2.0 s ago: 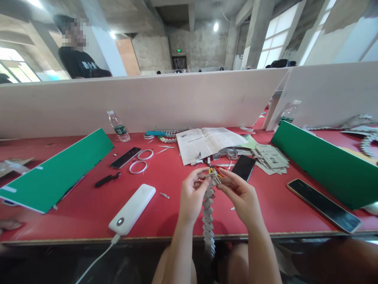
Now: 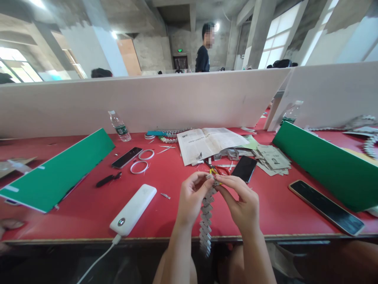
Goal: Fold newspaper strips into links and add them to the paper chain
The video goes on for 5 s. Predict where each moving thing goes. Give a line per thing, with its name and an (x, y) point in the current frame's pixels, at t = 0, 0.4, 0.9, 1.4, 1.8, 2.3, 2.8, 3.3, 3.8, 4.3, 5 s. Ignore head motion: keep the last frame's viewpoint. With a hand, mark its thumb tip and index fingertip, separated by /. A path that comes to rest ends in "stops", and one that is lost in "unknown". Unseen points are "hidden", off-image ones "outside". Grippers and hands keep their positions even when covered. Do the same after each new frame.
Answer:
woven paper chain: (206, 216) (207, 216) (211, 217) (209, 218) (212, 222) (207, 219) (199, 213) (200, 215) (199, 215) (195, 220) (197, 230)
folded newspaper strip: hidden hidden hidden hidden hidden hidden hidden hidden (221, 159) (233, 160) (205, 177)
left hand: (213, 178)/(213, 177) (214, 178)/(212, 177) (212, 179)/(212, 179) (210, 179)/(210, 180) (211, 196)/(213, 190) (192, 170)/(192, 170) (193, 172)/(194, 172) (191, 171)/(193, 172) (191, 171)/(192, 171) (186, 170)/(186, 171) (202, 174)/(190, 183)
right hand: (220, 187)/(215, 178) (217, 184)/(214, 176) (217, 182)/(212, 182) (213, 185)/(216, 194) (209, 193)/(204, 198) (224, 167)/(221, 165) (219, 160)/(216, 154) (223, 163)/(221, 158) (221, 160)/(219, 158) (233, 160)/(234, 157) (213, 179)/(208, 176)

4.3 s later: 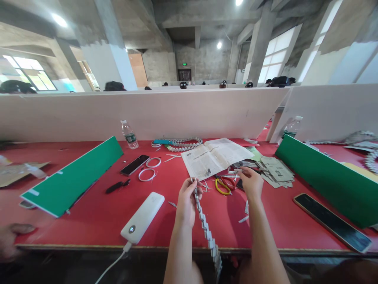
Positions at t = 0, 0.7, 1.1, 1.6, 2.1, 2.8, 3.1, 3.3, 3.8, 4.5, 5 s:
woven paper chain: (206, 229) (208, 238) (208, 239) (208, 239) (210, 244) (208, 236) stops
folded newspaper strip: (238, 170) (215, 187) (215, 185) (214, 187) (215, 186) (216, 186) (215, 183) (215, 185) (213, 188) (213, 189) (217, 190)
left hand: (197, 179)/(196, 181) (213, 184)/(201, 192) (212, 185)/(203, 193) (213, 185)/(204, 194) (213, 186)/(207, 195) (216, 189)/(210, 195) (216, 188)/(211, 194) (215, 186)/(205, 194) stops
right hand: (239, 171)/(239, 168) (223, 189)/(218, 186) (220, 188)/(219, 186) (221, 188)/(218, 185) (220, 190)/(221, 188) (222, 187)/(221, 181) (222, 187)/(220, 185) (221, 189)/(219, 188) (219, 189)/(217, 187) (217, 190)/(217, 194) (221, 185)/(218, 189)

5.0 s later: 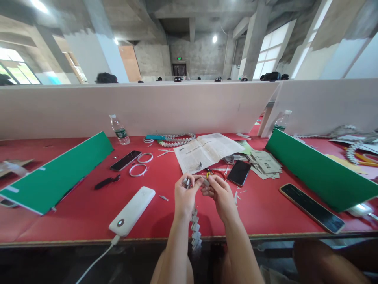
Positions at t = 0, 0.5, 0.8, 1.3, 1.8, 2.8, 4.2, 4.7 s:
woven paper chain: (195, 224) (195, 215) (194, 216) (208, 215) (215, 217) (208, 215) (207, 216) (207, 219)
folded newspaper strip: (205, 181) (199, 185) (193, 190) (201, 187) (204, 184) (199, 180) (211, 173) (212, 174)
left hand: (203, 177)/(193, 186) (183, 182)/(184, 175) (180, 178)/(182, 172) (186, 175)/(191, 175) (187, 174)/(190, 173) (189, 173)/(191, 170) (207, 177)/(209, 170) (210, 179)/(212, 172)
right hand: (209, 176)/(206, 181) (199, 187)/(199, 184) (193, 193)/(194, 193) (200, 189)/(201, 190) (203, 185)/(203, 185) (199, 181)/(198, 179) (216, 179)/(216, 177) (216, 181)/(214, 178)

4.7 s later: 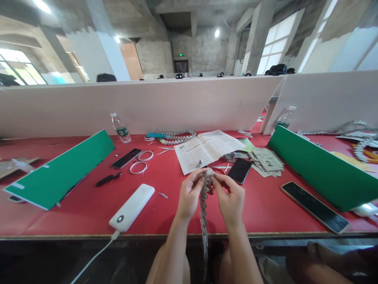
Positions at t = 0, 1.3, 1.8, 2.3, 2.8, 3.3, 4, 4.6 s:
woven paper chain: (203, 217) (201, 216) (200, 216) (200, 215) (199, 216) (194, 215) stops
folded newspaper strip: (210, 172) (210, 173) (210, 177) (205, 175) (203, 174) (200, 178) (202, 181) (201, 177)
left hand: (207, 177)/(210, 170) (208, 175)/(210, 169) (207, 180)/(212, 172) (202, 175)/(204, 171) (202, 177)/(205, 169) (198, 177)/(198, 168) (203, 182)/(202, 171) (203, 180)/(199, 168)
right hand: (214, 179)/(212, 176) (213, 176)/(218, 173) (212, 178)/(221, 179) (210, 179)/(211, 180) (208, 178)/(209, 179) (203, 183)/(203, 178) (206, 186)/(204, 178) (209, 182)/(203, 178)

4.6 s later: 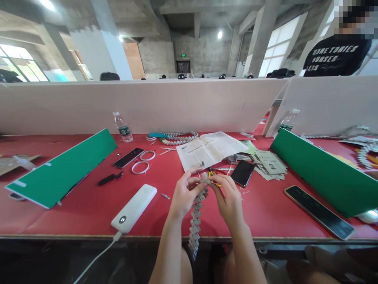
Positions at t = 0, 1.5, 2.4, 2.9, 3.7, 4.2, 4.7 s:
woven paper chain: (196, 217) (197, 219) (189, 221) (184, 214) (188, 218) (187, 220) (189, 221)
small folded newspaper piece: (202, 164) (202, 164) (202, 164) (199, 166) (188, 174) (193, 178) (201, 191)
left hand: (208, 182)/(203, 169) (202, 178)/(204, 182) (179, 170)/(177, 169) (177, 169)/(177, 169) (192, 172)/(193, 171) (195, 180)/(197, 175) (197, 181)/(197, 175)
right hand: (214, 184)/(208, 179) (202, 182)/(202, 189) (209, 172)/(205, 165) (202, 168)/(199, 168) (197, 177)/(192, 173) (199, 182)/(198, 169) (201, 189)/(204, 191)

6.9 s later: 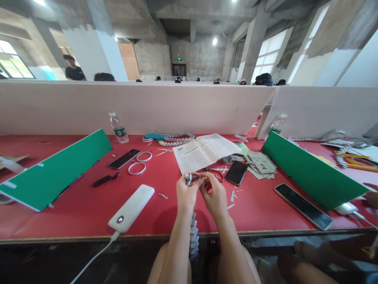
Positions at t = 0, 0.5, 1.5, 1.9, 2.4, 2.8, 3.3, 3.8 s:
woven paper chain: (194, 224) (194, 216) (196, 215) (201, 216) (202, 216) (200, 216) (197, 216) (204, 216)
small folded newspaper piece: (201, 177) (200, 179) (211, 174) (201, 171) (203, 172) stops
left hand: (204, 177)/(200, 175) (200, 174)/(195, 176) (194, 172)/(192, 168) (203, 175)/(200, 167) (205, 175)/(203, 168) (206, 177)/(203, 168) (206, 181)/(205, 171) (205, 176)/(205, 170)
right hand: (202, 182)/(199, 177) (204, 178)/(204, 175) (212, 175)/(211, 175) (208, 176)/(204, 174) (209, 177)/(205, 174) (209, 179)/(204, 177) (208, 181)/(206, 173) (210, 177)/(205, 174)

